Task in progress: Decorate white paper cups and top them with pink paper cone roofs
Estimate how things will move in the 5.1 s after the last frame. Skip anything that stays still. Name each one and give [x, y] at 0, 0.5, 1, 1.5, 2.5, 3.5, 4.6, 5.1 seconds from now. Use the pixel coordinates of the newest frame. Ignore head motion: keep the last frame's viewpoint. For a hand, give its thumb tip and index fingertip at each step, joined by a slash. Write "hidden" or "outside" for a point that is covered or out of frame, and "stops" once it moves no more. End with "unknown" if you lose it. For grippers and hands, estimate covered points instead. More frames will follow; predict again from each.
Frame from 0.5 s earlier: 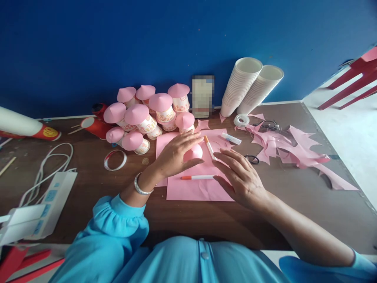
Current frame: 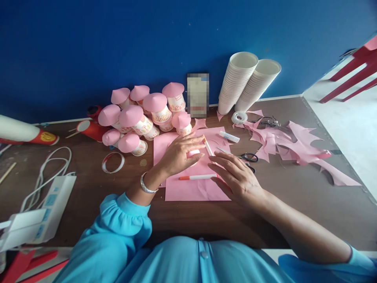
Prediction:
paper cup with pink cone roof: [193, 153] [193, 152] [188, 154] [187, 161] [187, 162] [190, 160] [194, 157] [194, 156]
left hand: [204, 155]/[207, 147] [203, 153]/[206, 145] [190, 169]/[181, 140] [193, 171]/[184, 146] [189, 169]/[184, 147] [205, 173]/[207, 142] [207, 166]/[210, 149] [206, 166]/[209, 148]
right hand: [214, 175]/[209, 166] [215, 174]/[209, 162] [208, 173]/[203, 154] [184, 166]/[179, 144] [181, 164]/[178, 140] [214, 172]/[215, 151] [215, 171]/[212, 156] [215, 171]/[212, 157]

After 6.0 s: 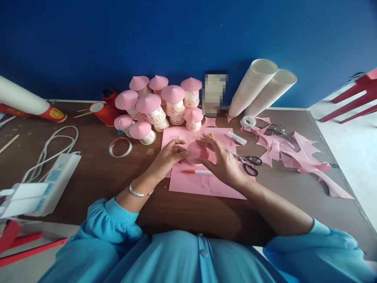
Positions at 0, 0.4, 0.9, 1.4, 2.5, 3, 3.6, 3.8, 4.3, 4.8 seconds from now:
paper cup with pink cone roof: [196, 153] [196, 152] [197, 153] [198, 154] [196, 156] [201, 154] [201, 154] [200, 153] [199, 153] [204, 154]
left hand: [191, 152]/[186, 143] [193, 153]/[188, 144] [191, 162]/[187, 148] [198, 165]/[193, 152] [195, 165]/[195, 149] [203, 179]/[195, 138] [203, 173]/[198, 133] [204, 167]/[203, 138] [200, 160]/[203, 139] [216, 164]/[219, 145]
right hand: [199, 157]/[201, 133] [196, 158]/[199, 134] [213, 164]/[217, 142] [205, 163]/[206, 142] [192, 158]/[189, 134] [201, 172]/[207, 141] [203, 167]/[209, 138] [202, 163]/[199, 141] [208, 159]/[200, 142] [223, 172]/[216, 161]

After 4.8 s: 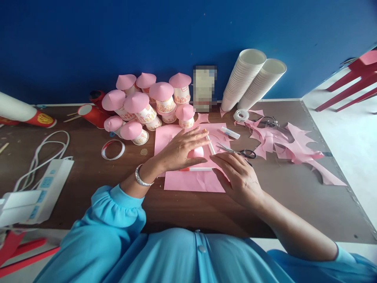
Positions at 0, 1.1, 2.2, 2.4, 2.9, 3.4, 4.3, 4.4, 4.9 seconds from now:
paper cup with pink cone roof: [196, 152] [193, 152] [190, 153] [191, 154] [190, 154] [191, 154] [197, 151] [195, 153] [198, 161]
left hand: [208, 161]/[212, 142] [203, 162]/[207, 138] [185, 164]/[179, 137] [197, 179]/[190, 140] [195, 174]/[191, 139] [196, 167]/[185, 138] [186, 169]/[192, 118] [195, 165]/[206, 120] [214, 166]/[230, 146]
right hand: [216, 168]/[208, 157] [212, 166]/[196, 152] [190, 151]/[184, 133] [198, 159]/[196, 137] [195, 165]/[193, 143] [202, 161]/[201, 139] [194, 172]/[195, 140] [193, 174]/[192, 144] [192, 177]/[191, 146]

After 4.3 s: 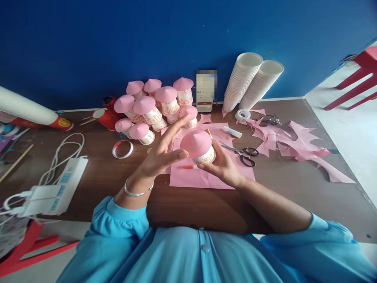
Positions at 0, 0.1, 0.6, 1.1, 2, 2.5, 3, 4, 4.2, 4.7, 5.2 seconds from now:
paper cup with pink cone roof: [199, 147] [198, 149] [201, 155] [200, 154] [204, 158] [206, 160] [208, 160] [201, 159] [203, 160] [194, 155] [175, 150]
left hand: [189, 159]/[194, 116] [196, 155]/[207, 117] [214, 159]/[229, 140] [214, 172]/[226, 131] [220, 176]/[236, 148] [218, 186]/[238, 151] [208, 184]/[218, 149] [209, 164]/[201, 145] [210, 164]/[201, 146] [208, 164]/[197, 145] unknown
right hand: [197, 166]/[197, 138] [195, 168]/[195, 141] [195, 171]/[194, 144] [196, 171]/[195, 143] [210, 172]/[192, 147] [210, 173]/[192, 151] [221, 167]/[192, 158] [193, 169]/[191, 151] [192, 171]/[188, 151] [196, 168]/[192, 140] [194, 175]/[194, 140]

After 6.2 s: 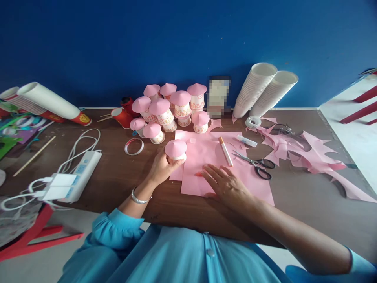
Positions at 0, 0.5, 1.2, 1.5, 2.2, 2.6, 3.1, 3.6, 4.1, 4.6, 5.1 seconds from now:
paper cup with pink cone roof: [176, 151] [178, 134] [178, 131] stops
white pen with red cap: [199, 175] [199, 175] [199, 175] [199, 175] [199, 175] [199, 175] [211, 173] [230, 150] [232, 143] [237, 148] [237, 148]
white marker with orange cap: [226, 151] [226, 151] [226, 151] [226, 151] [226, 151] [226, 151] [226, 151] [226, 151] [229, 138] [234, 139] [234, 139]
pink paper sheet: [216, 159] [216, 159] [216, 159] [216, 159] [216, 159] [216, 159] [216, 159] [216, 159] [216, 159] [220, 166] [212, 181]
left hand: [184, 158]/[177, 150] [183, 143]/[174, 133] [180, 141]/[172, 132] [179, 149]/[177, 138] [180, 147]/[187, 137] [180, 148]/[184, 139] [189, 168]/[191, 159] [187, 169]/[188, 160] [190, 188]/[195, 180] [195, 197]/[195, 202] [188, 171]/[189, 160]
right hand: [206, 191]/[202, 173] [206, 189]/[202, 172] [207, 189]/[202, 173] [206, 190]/[203, 173] [202, 190]/[201, 172] [206, 189]/[202, 171] [226, 175]/[223, 180] [235, 158]/[235, 156] [238, 146]/[240, 145] [210, 177]/[204, 164] [219, 178]/[214, 164]

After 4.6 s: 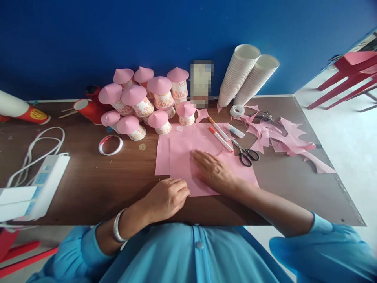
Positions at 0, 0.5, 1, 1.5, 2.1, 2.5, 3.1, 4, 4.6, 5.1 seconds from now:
white glue stick: [236, 131] [236, 131] [236, 131] [236, 131] [236, 131] [236, 131] [236, 131] [244, 120] [224, 137] [209, 140]
small translucent glue cap: [180, 128] [180, 128] [180, 128] [180, 128] [180, 128] [180, 128] [180, 128] [192, 136] [203, 143] [207, 152]
pink paper sheet: [206, 160] [199, 176] [204, 168] [205, 164] [205, 163] [207, 163] [209, 167] [212, 172] stops
left hand: [184, 192]/[183, 198] [175, 166]/[176, 155] [177, 151]/[177, 147] [182, 154]/[187, 141] [186, 171]/[192, 160] [182, 159]/[187, 151] [188, 150]/[186, 144] [173, 133]/[180, 130] [205, 147]/[204, 143] [209, 160]/[210, 153]
right hand: [198, 171]/[191, 158] [207, 170]/[201, 157] [227, 163]/[225, 153] [221, 170]/[216, 158] [223, 182]/[214, 177] [230, 158]/[225, 156] [229, 148]/[226, 144] [240, 125]/[236, 122] [218, 145]/[213, 145] [211, 154]/[206, 149]

